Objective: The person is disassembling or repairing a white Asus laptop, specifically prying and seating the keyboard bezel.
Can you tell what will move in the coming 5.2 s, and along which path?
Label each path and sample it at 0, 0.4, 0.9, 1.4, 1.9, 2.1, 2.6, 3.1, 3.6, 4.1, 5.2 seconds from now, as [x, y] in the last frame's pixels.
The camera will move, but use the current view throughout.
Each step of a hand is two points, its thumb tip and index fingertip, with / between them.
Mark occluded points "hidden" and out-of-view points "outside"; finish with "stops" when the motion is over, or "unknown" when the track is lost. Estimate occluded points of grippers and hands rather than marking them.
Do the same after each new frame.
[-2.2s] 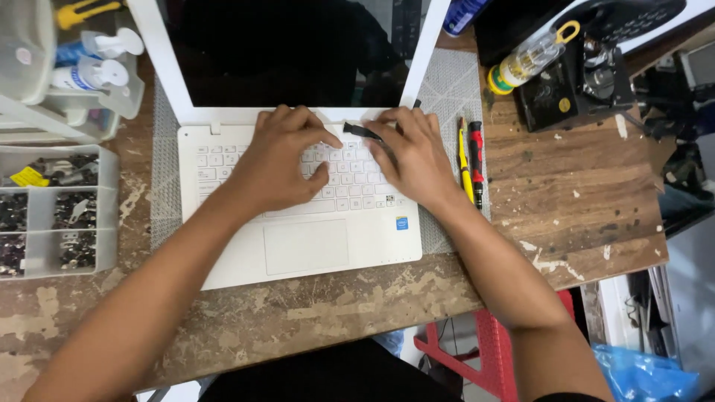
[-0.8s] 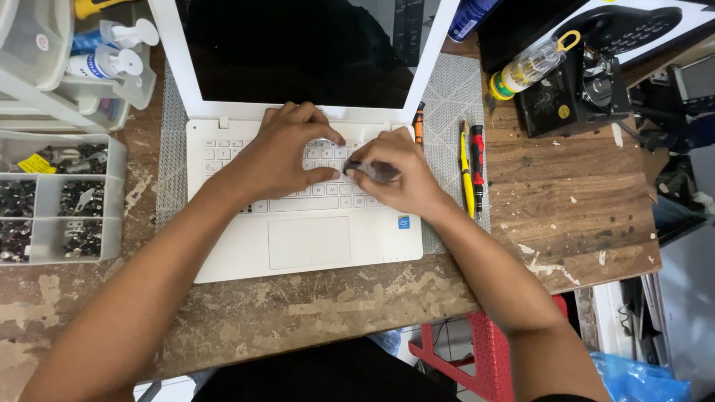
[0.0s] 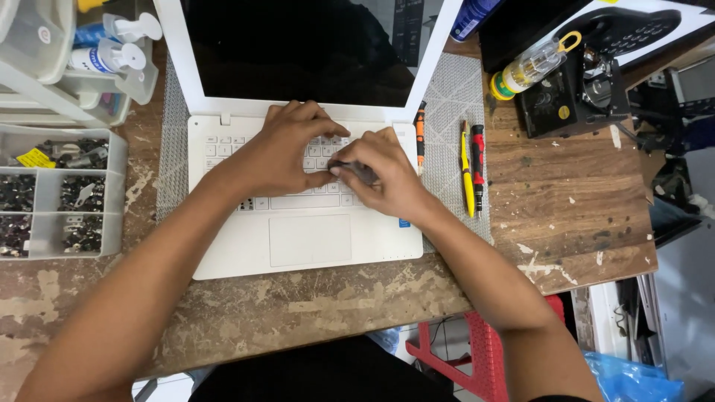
small black pry tool: [350, 169] [353, 167] [368, 141] [366, 145] [350, 163] [355, 162] [346, 159] [347, 164] [353, 142] [352, 140] [358, 143]
small white keycap: hidden hidden hidden [349, 151] [330, 121] [329, 120] [328, 122] [330, 125] [338, 140] stops
left hand: [326, 180]/[343, 138] [332, 178]/[341, 144] [334, 170]/[342, 157] [335, 163]/[332, 163] [323, 119]/[336, 114] [322, 117]/[336, 111] [322, 119]/[339, 109] [324, 122]/[340, 114] [328, 137]/[344, 127] [337, 145]/[344, 124] [338, 146]/[344, 126]
right hand: [337, 169]/[336, 164] [341, 168]/[339, 163] [365, 148]/[364, 141] [360, 151]/[360, 143] [336, 163]/[333, 159] [346, 163]/[343, 159] [336, 158]/[336, 156] [336, 165]/[336, 165] [354, 144]/[356, 148] [347, 139]/[351, 143] [354, 143]/[363, 149]

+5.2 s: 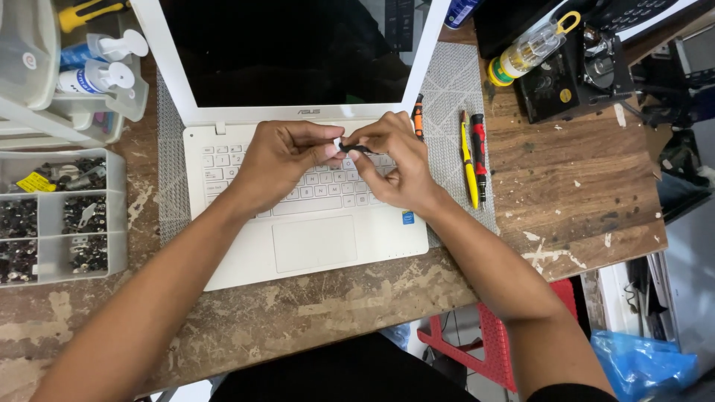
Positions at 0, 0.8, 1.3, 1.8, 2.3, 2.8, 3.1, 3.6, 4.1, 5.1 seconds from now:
small black pry tool: [357, 148] [373, 126] [368, 133] [362, 128] [361, 127] [359, 127] [361, 129] stops
small white keycap: [337, 143] [338, 142] [331, 153] [325, 164] [334, 159] [319, 145] [320, 148] [323, 150] [332, 163] hidden
left hand: [337, 151]/[342, 131] [339, 156]/[343, 130] [331, 170]/[350, 160] [314, 170]/[317, 163] [325, 158]/[327, 161] [316, 149]/[326, 143] [318, 153]/[327, 145] [317, 156]/[326, 148] [323, 164]/[332, 147] [323, 159]/[335, 154]
right hand: [353, 149]/[362, 154] [371, 126]/[372, 123] [364, 138]/[358, 112] [336, 169]/[332, 164] [342, 163]/[336, 156] [343, 173]/[341, 159] [345, 181]/[334, 174] [360, 179]/[338, 174] [362, 185]/[340, 177] [369, 188]/[344, 177]

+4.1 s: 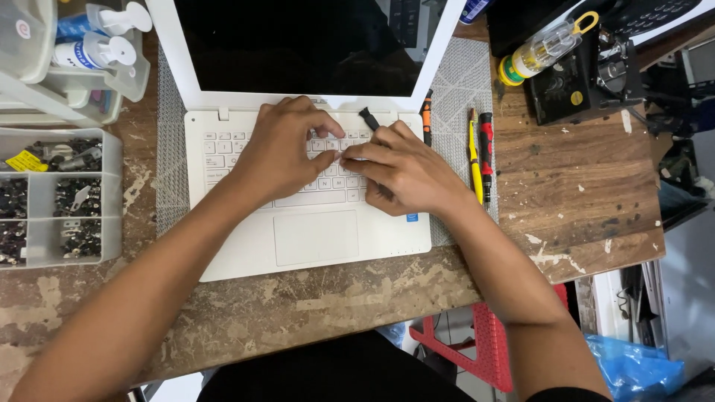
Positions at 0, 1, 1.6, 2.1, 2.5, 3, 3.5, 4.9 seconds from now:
small black pry tool: [371, 122] [372, 122] [375, 124] [385, 136] [379, 133] [372, 129] [367, 148] [367, 161]
small white keycap: [337, 154] hidden hidden hidden hidden hidden [339, 104] hidden
left hand: [329, 155]/[338, 138] [328, 150]/[340, 146] [335, 150]/[343, 152] [351, 129]/[352, 140] [357, 138]/[360, 144] [327, 147]/[326, 148] [320, 152]/[324, 159] [335, 164]/[339, 157]
right hand: [368, 178]/[345, 169] [375, 182]/[350, 170] [379, 153]/[374, 155] [378, 139]/[383, 129] [392, 142]/[391, 137] [380, 140]/[376, 129] [365, 156]/[367, 149] [364, 165]/[368, 162]

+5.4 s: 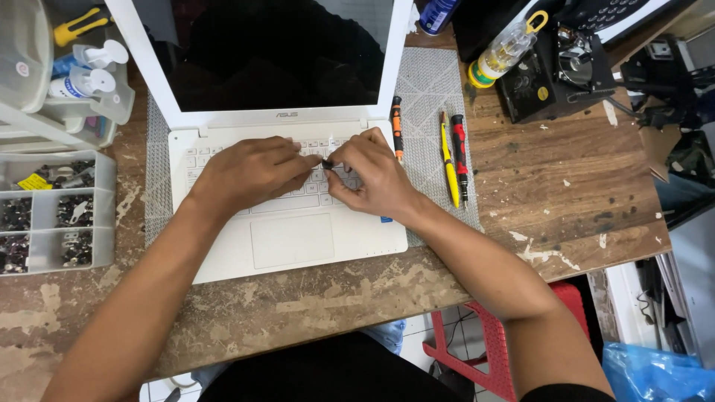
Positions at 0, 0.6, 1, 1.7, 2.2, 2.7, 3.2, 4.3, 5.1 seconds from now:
small black pry tool: [332, 165] [324, 157] [287, 194] [301, 153] [302, 159] [300, 170] stops
small white keycap: hidden hidden [289, 146] [271, 133] [278, 131] [277, 131] [280, 131] [282, 135] [279, 130]
left hand: [306, 171]/[305, 168] [284, 140]/[284, 109] [286, 142]/[296, 136] [259, 124]/[270, 121] [271, 131]/[281, 126] [267, 132]/[282, 124] [272, 137]/[286, 124] [271, 143]/[289, 128] [269, 143]/[287, 123]
right hand: [327, 171]/[330, 166] [328, 163]/[328, 149] [319, 155]/[303, 146] [292, 161]/[285, 154] [297, 162]/[285, 156] [291, 172]/[292, 173] [287, 172]/[291, 174] [291, 171]/[279, 173] [299, 170]/[290, 171]

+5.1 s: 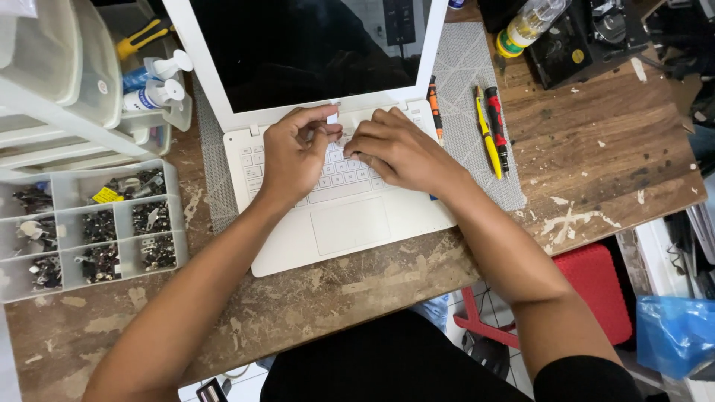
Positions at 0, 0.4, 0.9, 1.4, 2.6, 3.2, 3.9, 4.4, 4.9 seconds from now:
small black pry tool: [355, 155] [358, 146] [362, 134] [363, 141] [364, 138] [393, 117] [389, 143] [388, 145] [381, 122]
small white keycap: [332, 117] [339, 125] [343, 135] [345, 143] [349, 139] [343, 130] [353, 142] [357, 149] [346, 153]
left hand: [323, 131]/[339, 110] [332, 134]/[344, 117] [351, 147]/[351, 125] [357, 150]/[355, 132] [360, 153]/[353, 131] [339, 140]/[347, 122] [343, 144]/[356, 124] [337, 147]/[362, 134] [325, 148]/[341, 138]
right hand: [355, 154]/[347, 156] [356, 135]/[344, 132] [355, 137]/[346, 131] [353, 144]/[343, 137] [355, 139]/[344, 133] [382, 121]/[370, 98] [356, 150]/[356, 147] [356, 151]/[353, 146] [355, 160]/[346, 152]

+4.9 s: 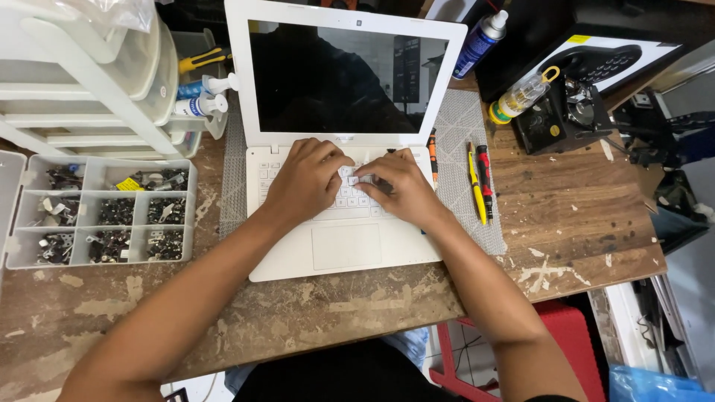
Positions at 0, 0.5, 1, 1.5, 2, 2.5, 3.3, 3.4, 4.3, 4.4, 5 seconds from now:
small black pry tool: [388, 156] hidden hidden hidden [393, 151] [393, 150] [399, 175] [399, 175] hidden hidden hidden
left hand: [334, 173]/[350, 166] [333, 173]/[349, 179] [337, 174]/[347, 187] [342, 176]/[351, 185] [336, 177]/[349, 182] [335, 178]/[348, 182] [338, 178]/[353, 187] [338, 180]/[353, 188] [339, 186]/[352, 187] [341, 186]/[353, 187] [351, 185]/[357, 173]
right hand: [360, 186]/[354, 177] [376, 175]/[363, 178] [381, 176]/[364, 179] [381, 180]/[367, 183] [377, 179]/[367, 188] [374, 180]/[367, 188] [383, 165]/[375, 172] [381, 167]/[373, 172] [372, 179]/[366, 177] [371, 179]/[366, 178] [368, 188]/[364, 177]

